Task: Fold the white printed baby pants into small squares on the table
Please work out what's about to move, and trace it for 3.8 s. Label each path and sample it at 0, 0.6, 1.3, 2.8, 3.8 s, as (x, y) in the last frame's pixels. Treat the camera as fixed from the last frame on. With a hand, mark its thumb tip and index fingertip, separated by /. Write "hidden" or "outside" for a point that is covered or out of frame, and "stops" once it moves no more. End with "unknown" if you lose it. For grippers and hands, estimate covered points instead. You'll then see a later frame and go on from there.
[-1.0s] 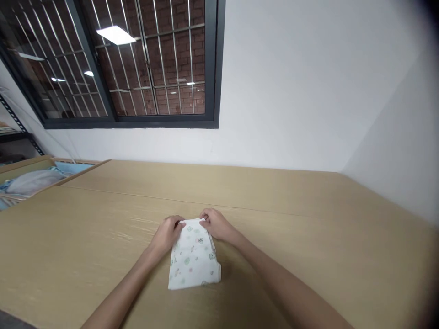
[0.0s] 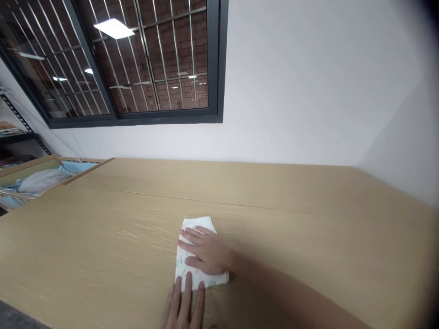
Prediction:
white printed baby pants: (200, 253) (200, 253) (195, 254) (195, 228) (198, 225)
right hand: (186, 262)/(177, 243) (198, 245)/(192, 233) (218, 276)/(204, 260) (193, 235)/(188, 219) (210, 227)/(202, 217)

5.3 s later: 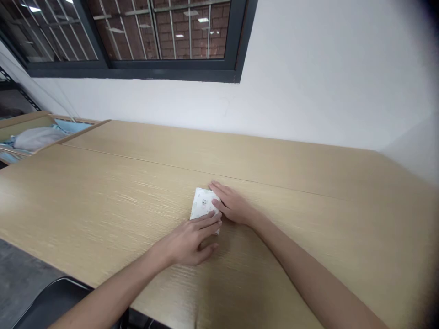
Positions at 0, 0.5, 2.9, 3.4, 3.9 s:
white printed baby pants: (205, 208) (207, 211) outside (202, 243) (203, 209)
left hand: (214, 245)/(225, 224) (200, 209)/(194, 212) unknown
right hand: (213, 200)/(208, 186) (219, 195)/(215, 186) outside/(135, 299) (251, 186)/(246, 182) (233, 177)/(229, 178)

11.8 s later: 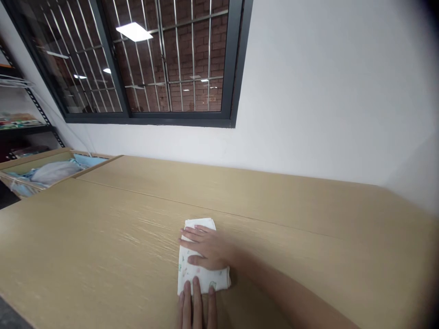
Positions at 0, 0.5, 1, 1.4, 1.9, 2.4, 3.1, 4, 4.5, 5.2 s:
white printed baby pants: (202, 257) (202, 257) (203, 258) (200, 242) (200, 231) (200, 231) (200, 231) (201, 227) (212, 239) (214, 236)
left hand: (208, 302)/(209, 288) (206, 299)/(208, 287) (184, 288)/(191, 283) (191, 264)/(188, 252) (186, 228)/(182, 232) (209, 237)/(203, 216) (200, 239)/(188, 218) (192, 229)/(193, 226) (202, 246)/(200, 235) (228, 298)/(223, 265)
right hand: (189, 262)/(178, 243) (193, 235)/(186, 217) unknown

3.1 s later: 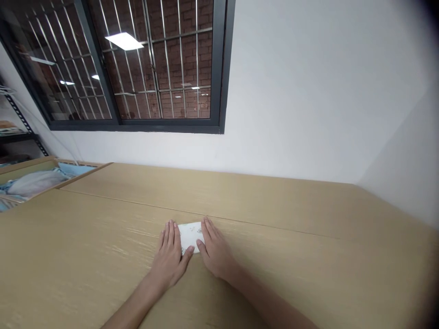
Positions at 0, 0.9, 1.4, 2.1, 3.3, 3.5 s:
white printed baby pants: (191, 238) (192, 233) (203, 245) (204, 241) (204, 246) (205, 245)
left hand: (191, 246)/(179, 225) (183, 235)/(184, 232) (193, 252)/(191, 241) (219, 303)/(215, 270) (194, 249)/(190, 254) (194, 250)/(191, 255)
right hand: (200, 240)/(201, 222) (206, 229)/(204, 221) (210, 223)/(214, 218) (189, 262)/(179, 255) (212, 230)/(211, 226) (211, 234)/(210, 227)

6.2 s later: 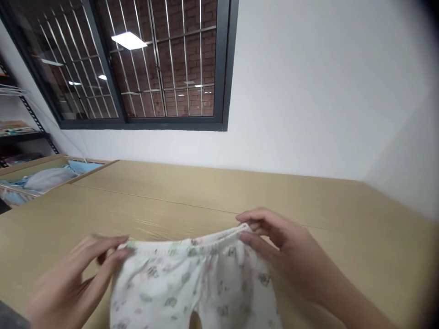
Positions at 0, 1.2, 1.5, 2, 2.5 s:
white printed baby pants: (194, 288) (199, 237) (203, 241) (203, 244) (203, 247)
left hand: (118, 248)/(121, 239) (188, 207)/(188, 204) (245, 325)/(238, 315) (260, 328)/outside outside/(259, 327)
right hand: (240, 230)/(236, 222) (223, 205)/(222, 206) stops

